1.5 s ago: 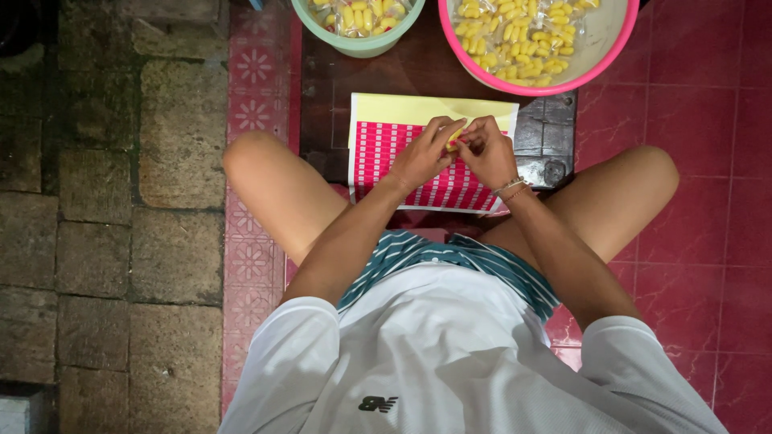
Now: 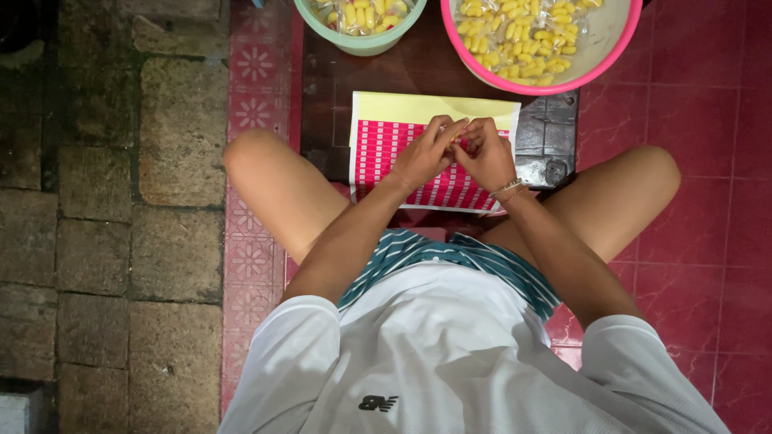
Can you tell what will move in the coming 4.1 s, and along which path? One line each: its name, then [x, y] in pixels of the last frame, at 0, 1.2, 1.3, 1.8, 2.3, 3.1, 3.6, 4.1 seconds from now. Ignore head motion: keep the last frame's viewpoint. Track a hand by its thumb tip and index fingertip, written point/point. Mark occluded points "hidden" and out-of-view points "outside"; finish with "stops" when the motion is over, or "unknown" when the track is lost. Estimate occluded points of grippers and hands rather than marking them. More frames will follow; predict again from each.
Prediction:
clear packet of yellow sweets: [456, 141] [450, 143] [450, 143] [454, 141] hidden hidden [459, 126] [460, 134]
left hand: [450, 156]/[467, 122] [443, 150]/[462, 117] [445, 147]/[461, 116] [453, 153]/[466, 121] [448, 158]/[470, 122] [449, 152]/[466, 119] [455, 142]/[457, 104] [460, 137]/[457, 122]
right hand: [454, 148]/[470, 130] [444, 172]/[465, 121] [445, 175]/[468, 120] [426, 176]/[469, 123] [438, 160]/[479, 117] [442, 152]/[483, 107] [465, 134]/[477, 106] [462, 138]/[471, 108]

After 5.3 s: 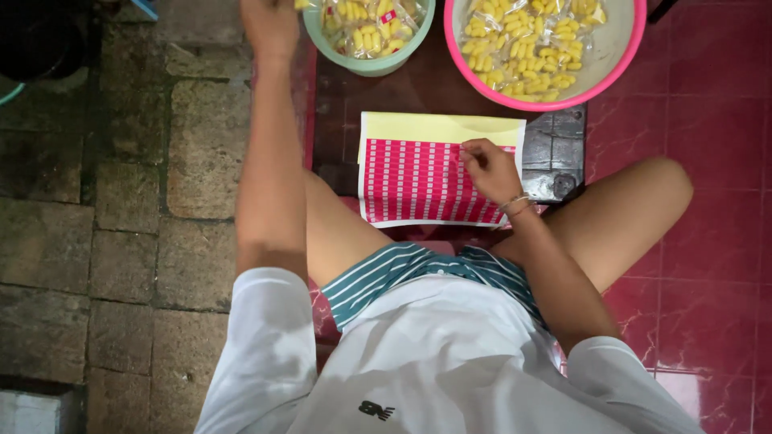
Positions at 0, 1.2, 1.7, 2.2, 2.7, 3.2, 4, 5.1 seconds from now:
clear packet of yellow sweets: hidden hidden [529, 50] [458, 154] stops
left hand: outside/[284, 12] [347, 79]/[336, 66] [446, 164]/[444, 135] [447, 176]/[447, 138] [450, 180]/[447, 134] [451, 179]/[447, 137] [452, 178]/[447, 134] [454, 170]/[443, 143]
right hand: [464, 155]/[463, 147] [479, 83]/[507, 97] [523, 54]/[538, 45] [472, 150]/[473, 130] [494, 178]/[502, 138] [485, 182]/[483, 161] [484, 174]/[486, 168] [475, 161]/[478, 155]

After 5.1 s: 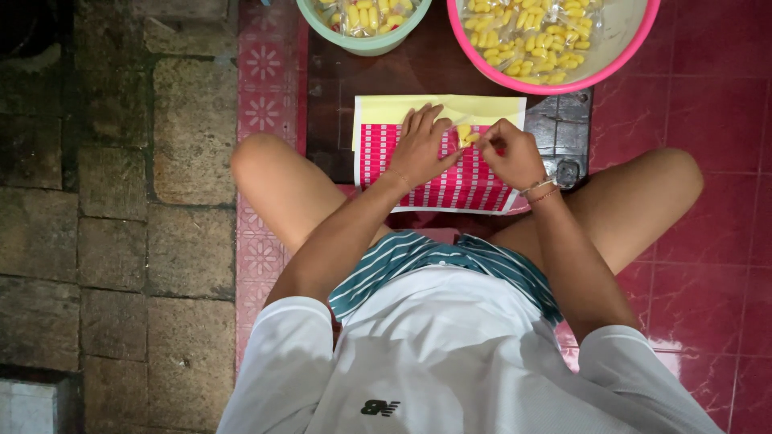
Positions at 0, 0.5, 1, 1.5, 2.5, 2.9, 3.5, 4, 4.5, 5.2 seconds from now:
right hand: [483, 145]/[486, 138] [479, 146]/[476, 131] [476, 142]/[470, 131] [479, 137]/[474, 120] [478, 139]/[479, 118] [480, 135]/[482, 118] [483, 130]/[488, 113] [475, 134]/[480, 113] stops

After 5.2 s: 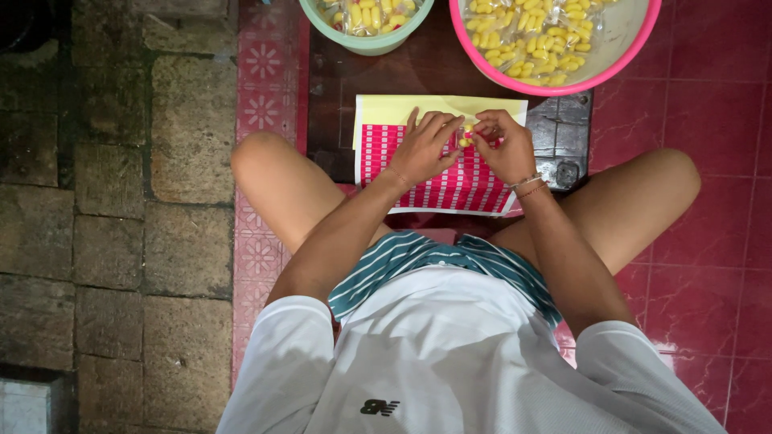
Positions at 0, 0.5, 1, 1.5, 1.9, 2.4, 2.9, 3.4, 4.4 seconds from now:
clear packet of yellow sweets: [467, 135] [467, 134] [468, 131] [470, 128] [469, 129] [471, 128] [470, 129] [464, 129] [464, 106]
left hand: [455, 153]/[464, 120] [455, 154]/[465, 119] [456, 152]/[463, 119] [458, 151]/[465, 121] [458, 150]/[465, 118] [459, 150]/[466, 117] [456, 153]/[463, 114] [458, 164]/[461, 120] [457, 143]/[458, 97]
right hand: [474, 137]/[477, 117] [469, 137]/[476, 118] [468, 136]/[479, 119] [468, 134]/[481, 116] [469, 131]/[479, 118] [480, 125]/[482, 113] [478, 129]/[479, 119] [470, 126]/[475, 116] [472, 107]/[477, 94]

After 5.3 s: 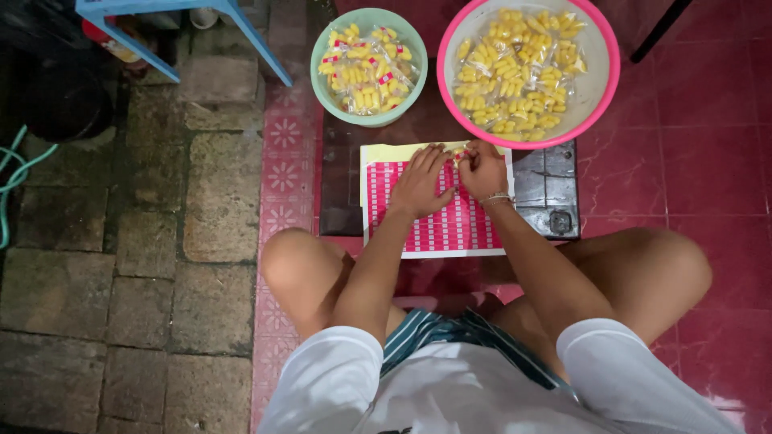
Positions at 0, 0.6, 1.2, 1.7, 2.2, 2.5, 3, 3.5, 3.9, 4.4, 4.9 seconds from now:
clear packet of yellow sweets: [460, 158] [460, 138] [454, 140] [456, 143] [452, 139] [452, 132] [455, 130] [451, 120] [454, 121] [457, 102] [456, 100]
sheet of red sticker labels: [437, 200] [438, 175] [441, 171] [434, 166] [435, 152] stops
left hand: [454, 194]/[451, 153] [457, 169]/[452, 130] [454, 167]/[437, 141] [449, 163]/[430, 129] [434, 140]/[422, 114] [440, 139]/[439, 119] [446, 134]/[449, 123] [442, 120]/[444, 110] [445, 122]/[448, 112] [449, 105]/[447, 93] [451, 102]/[450, 96]
right hand: [465, 158]/[468, 146] [466, 134]/[468, 125] [463, 136]/[464, 131] [469, 144]/[467, 137] [477, 151]/[465, 136] [482, 148]/[464, 131] [480, 142]/[463, 128] [470, 131]/[464, 116] [476, 128]/[466, 121] [474, 107]/[471, 101] [462, 98]/[469, 99]

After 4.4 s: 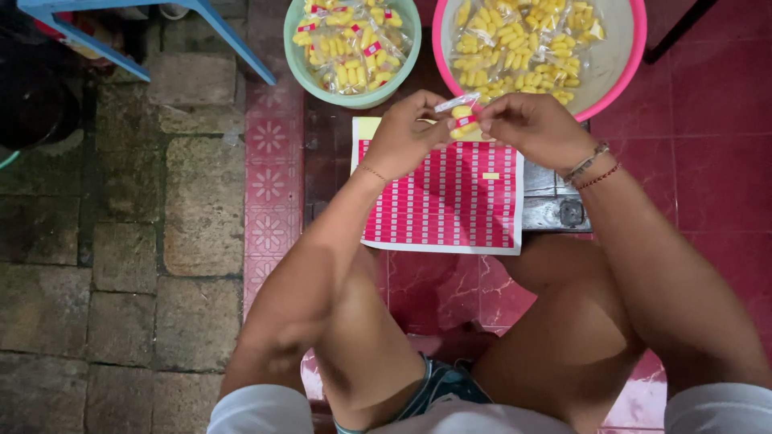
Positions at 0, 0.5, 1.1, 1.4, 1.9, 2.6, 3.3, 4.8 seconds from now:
clear packet of yellow sweets: [463, 118] [462, 117] [470, 108] [464, 110] [463, 112] [460, 112] [328, 53] hidden
left hand: [453, 123]/[450, 107] [457, 121]/[455, 113] [462, 114]/[462, 104] [456, 114]/[455, 105] [452, 116]/[456, 106] [448, 125]/[455, 100] [322, 66]/[308, 65] [348, 87]/[340, 59]
right hand: [485, 125]/[480, 116] [469, 114]/[479, 115] [478, 107]/[481, 106] [474, 112]/[484, 89] [476, 113]/[477, 100] [474, 114]/[473, 99] [490, 175]/[486, 167] [507, 173]/[503, 170]

